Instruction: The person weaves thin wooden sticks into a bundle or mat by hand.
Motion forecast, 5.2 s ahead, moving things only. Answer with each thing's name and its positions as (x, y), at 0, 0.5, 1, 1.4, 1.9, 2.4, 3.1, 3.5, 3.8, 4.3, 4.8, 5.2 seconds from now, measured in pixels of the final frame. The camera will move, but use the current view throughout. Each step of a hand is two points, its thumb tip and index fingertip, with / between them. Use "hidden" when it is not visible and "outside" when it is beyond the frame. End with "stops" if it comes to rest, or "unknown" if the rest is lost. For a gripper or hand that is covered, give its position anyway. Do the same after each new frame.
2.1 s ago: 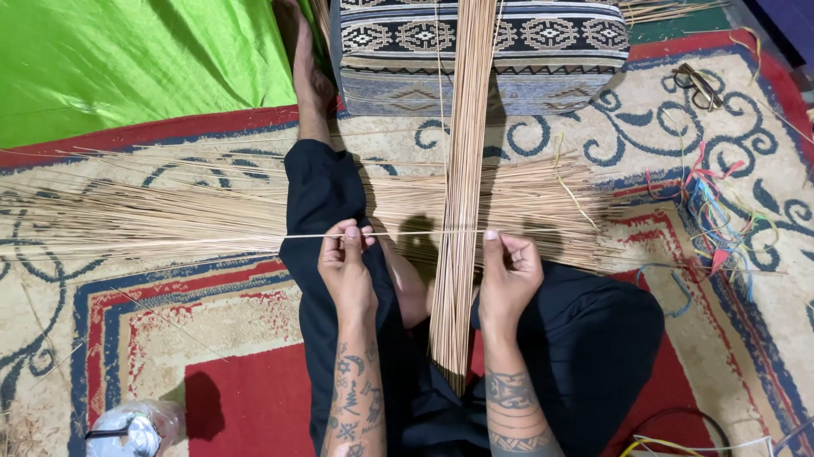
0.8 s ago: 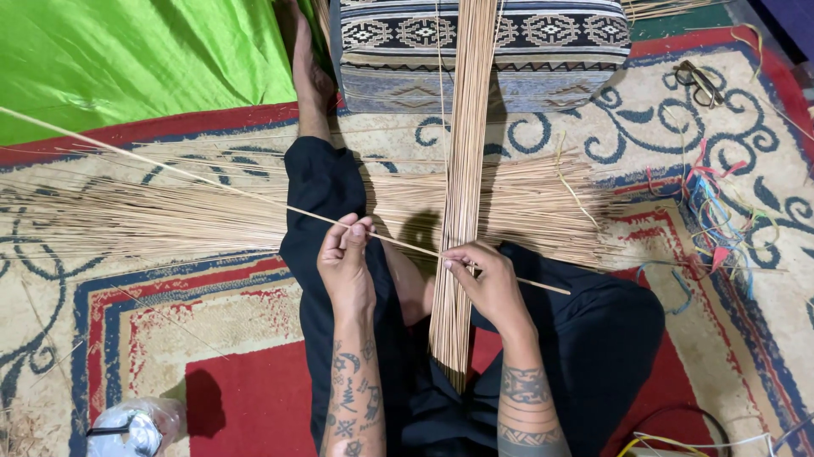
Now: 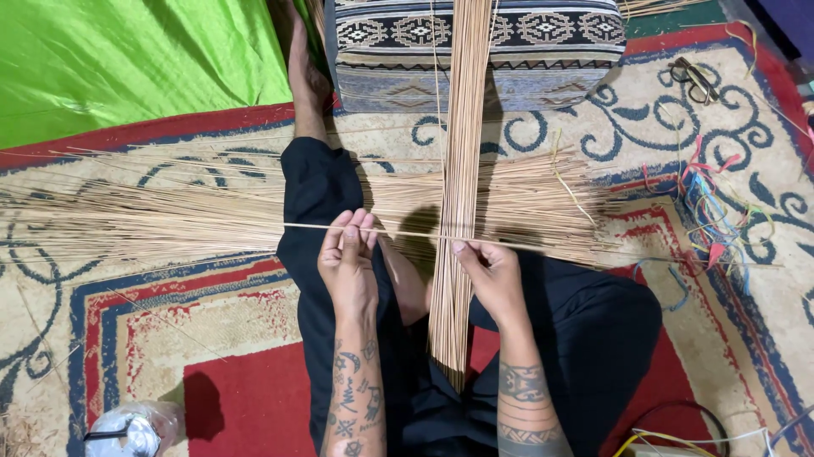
thin wooden stick: (293, 225) (293, 233) (293, 240) (291, 240) (288, 222) (500, 129) (475, 159) (464, 187) (460, 189) hidden hidden hidden
left hand: (351, 227)/(350, 215) (402, 229)/(398, 221) (416, 234)/(422, 225) (420, 239)/(424, 225) (373, 227)/(374, 222) (444, 268)/(453, 284) (456, 329)/(461, 313) (448, 353)/(449, 351) (448, 345)/(448, 336) (442, 290)/(438, 287) (442, 187)/(442, 182) (449, 197)/(451, 187)
right hand: (452, 243)/(450, 255) (503, 226)/(484, 230) (492, 229)/(482, 231) (485, 231)/(471, 234) (453, 248)/(451, 233) (470, 243)/(454, 230) (454, 244)/(459, 237) (461, 209)/(465, 202) (458, 209)/(465, 203) (454, 247)/(463, 244) (457, 264)/(463, 262) (456, 266)/(465, 265)

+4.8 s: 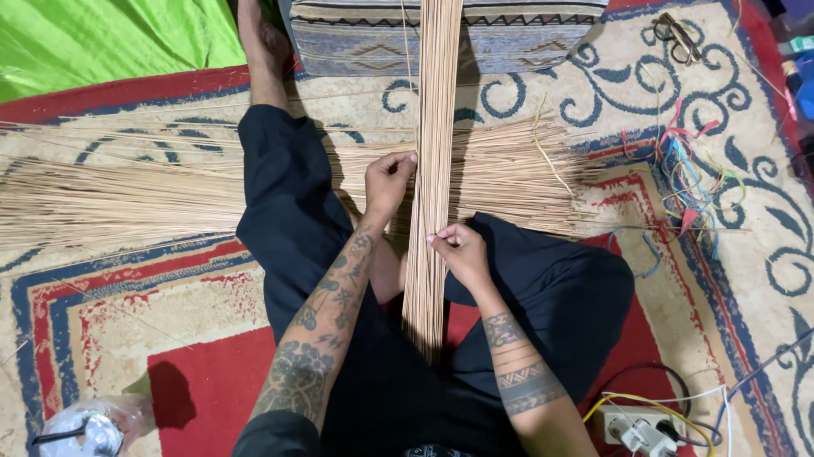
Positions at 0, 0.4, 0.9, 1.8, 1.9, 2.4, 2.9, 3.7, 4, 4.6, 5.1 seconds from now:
thin wooden stick: hidden hidden hidden (405, 201) (406, 204) (396, 187) (459, 203) (460, 207) (470, 209) (474, 203) (488, 207)
left hand: (415, 158)/(415, 152) (423, 168)/(424, 157) (386, 215)/(388, 199) (394, 204)/(396, 201) (398, 208)/(401, 204) (384, 190)/(385, 186) (420, 225)/(418, 192) (387, 187)/(406, 190) (386, 189)/(401, 191) (354, 177)/(359, 177) (367, 182)/(370, 179)
right hand: (433, 238)/(439, 236) (432, 241)/(441, 240) (466, 210)/(464, 204) (488, 208)/(480, 200) (491, 206)/(477, 205) (503, 202)/(497, 200) (492, 207)/(483, 203) (487, 206)/(477, 204) (494, 206)/(485, 204) (503, 205)/(494, 203) (551, 208)/(539, 201)

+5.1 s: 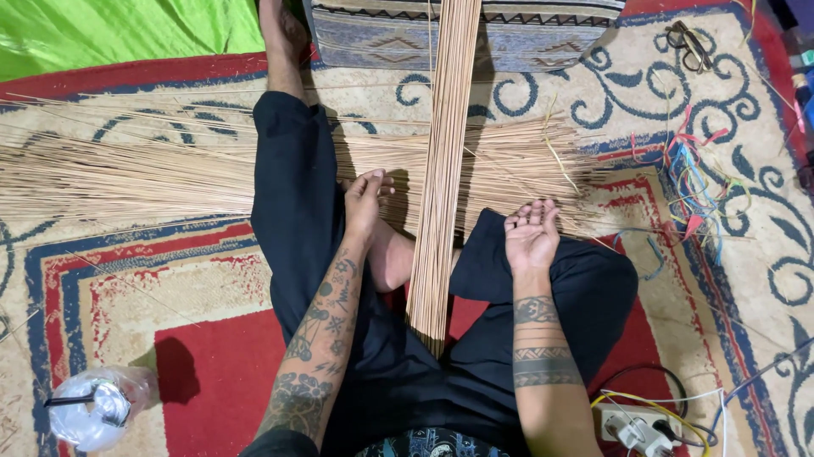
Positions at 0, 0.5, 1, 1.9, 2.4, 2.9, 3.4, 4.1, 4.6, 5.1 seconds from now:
thin wooden stick: (499, 203) (556, 223) (536, 224) (524, 241) (551, 247) (535, 232) (526, 231) (518, 224) (512, 220) (472, 209)
left hand: (380, 173)/(383, 171) (416, 197)/(414, 170) (349, 165)/(352, 155) (348, 185)/(357, 167) (387, 217)/(405, 191) (393, 205)/(408, 185) (403, 205)/(403, 193) (401, 199)/(414, 170) (380, 196)/(389, 178) (371, 197)/(370, 180)
right hand: (560, 207)/(548, 200) (531, 205)/(520, 201) (518, 212)/(502, 210) (477, 219)/(459, 208) (480, 225)/(457, 220) (489, 219)/(473, 212) (489, 216)/(469, 215) (493, 211)/(475, 204) (487, 212)/(470, 204) (524, 207)/(513, 203)

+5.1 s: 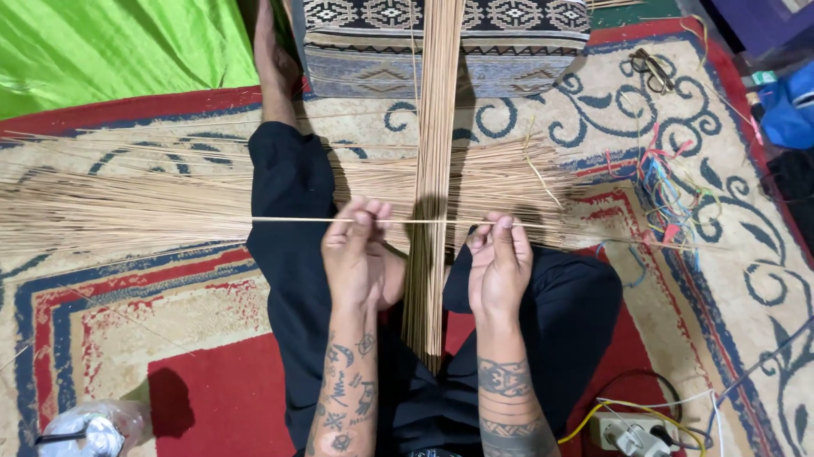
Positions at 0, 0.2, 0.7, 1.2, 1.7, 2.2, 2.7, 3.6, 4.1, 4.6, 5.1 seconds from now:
thin wooden stick: (458, 222) (448, 216) (340, 208) (314, 215) (304, 222) (296, 198) (275, 223) (273, 220) (270, 215) (269, 216) (266, 205)
left hand: (362, 215)/(360, 199) (379, 212)/(376, 188) (381, 211)/(380, 190) (421, 217)/(424, 198) (403, 217)/(410, 201) (372, 210)/(375, 194) (406, 222)/(410, 204) (327, 210)/(331, 199) (400, 219)/(402, 201) (391, 216)/(392, 203) (419, 235)/(416, 216)
right hand: (507, 218)/(496, 215) (508, 216)/(495, 212) (515, 216)/(504, 209) (471, 222)/(453, 216) (476, 221)/(459, 216) (501, 221)/(499, 206) (481, 220)/(482, 216) (493, 218)/(493, 227) (470, 219)/(468, 225) (472, 219)/(467, 216) (446, 215)/(454, 217)

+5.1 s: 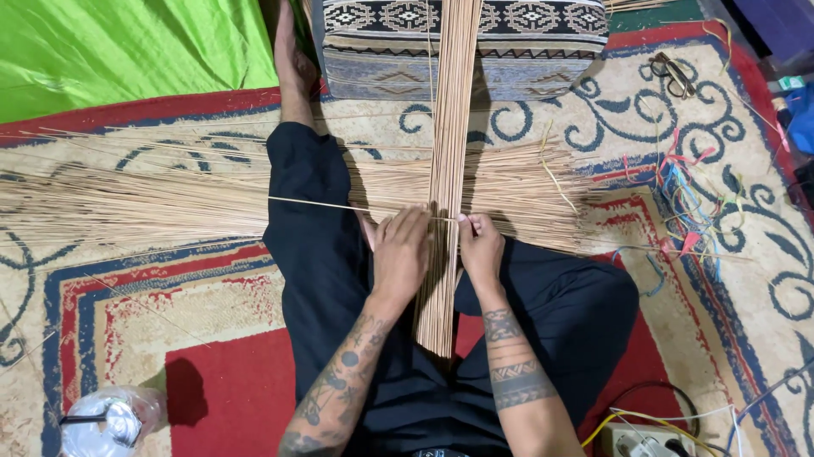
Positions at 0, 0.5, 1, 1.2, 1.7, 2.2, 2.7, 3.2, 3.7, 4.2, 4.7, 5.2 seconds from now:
left hand: (433, 235)/(431, 216) (468, 251)/(452, 213) (422, 221)/(424, 205) (423, 216)/(413, 187) (434, 220)/(435, 215) (431, 223)/(434, 221) (432, 222)/(436, 220) (428, 227)/(429, 223) (441, 236)/(436, 206) (467, 269)/(450, 221) stops
right hand: (461, 216)/(469, 219) (469, 217)/(471, 213) (492, 214)/(489, 216) (502, 216)/(495, 221) (439, 251)/(442, 247) (441, 250)/(444, 252) (447, 253)/(450, 253) (494, 226)/(493, 228) (490, 226)/(486, 227) (474, 220)/(471, 224) (475, 220)/(472, 233) (467, 224)/(465, 240)

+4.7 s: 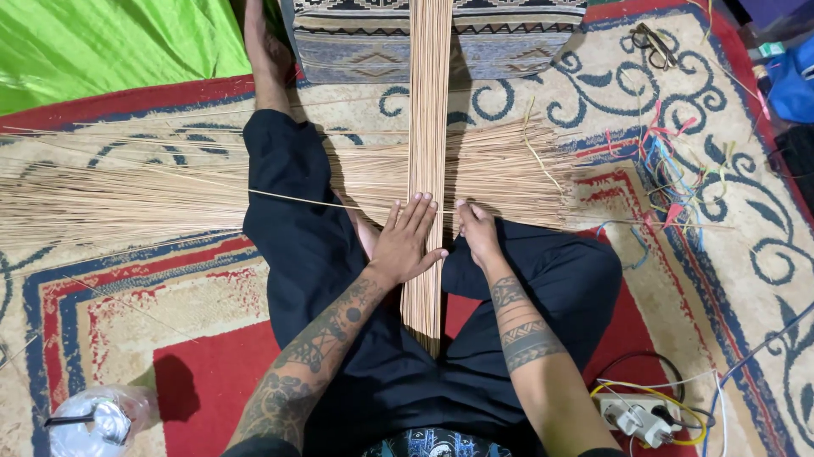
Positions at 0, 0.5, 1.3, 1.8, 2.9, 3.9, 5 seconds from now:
thin wooden stick: (266, 193) (266, 192) (265, 192) (264, 194) (265, 198) (268, 189) (270, 169)
left hand: (449, 254)/(434, 204) (452, 252)/(435, 206) (401, 210)/(401, 208) (406, 212)/(405, 210) (405, 211)/(397, 209) (408, 210)/(398, 217) (413, 150)/(405, 158)
right hand: (459, 202)/(457, 215) (451, 206)/(450, 222) (465, 208)/(469, 210) (453, 213)/(459, 207) (462, 210)/(467, 218) (449, 221)/(458, 219) (461, 156)/(460, 161)

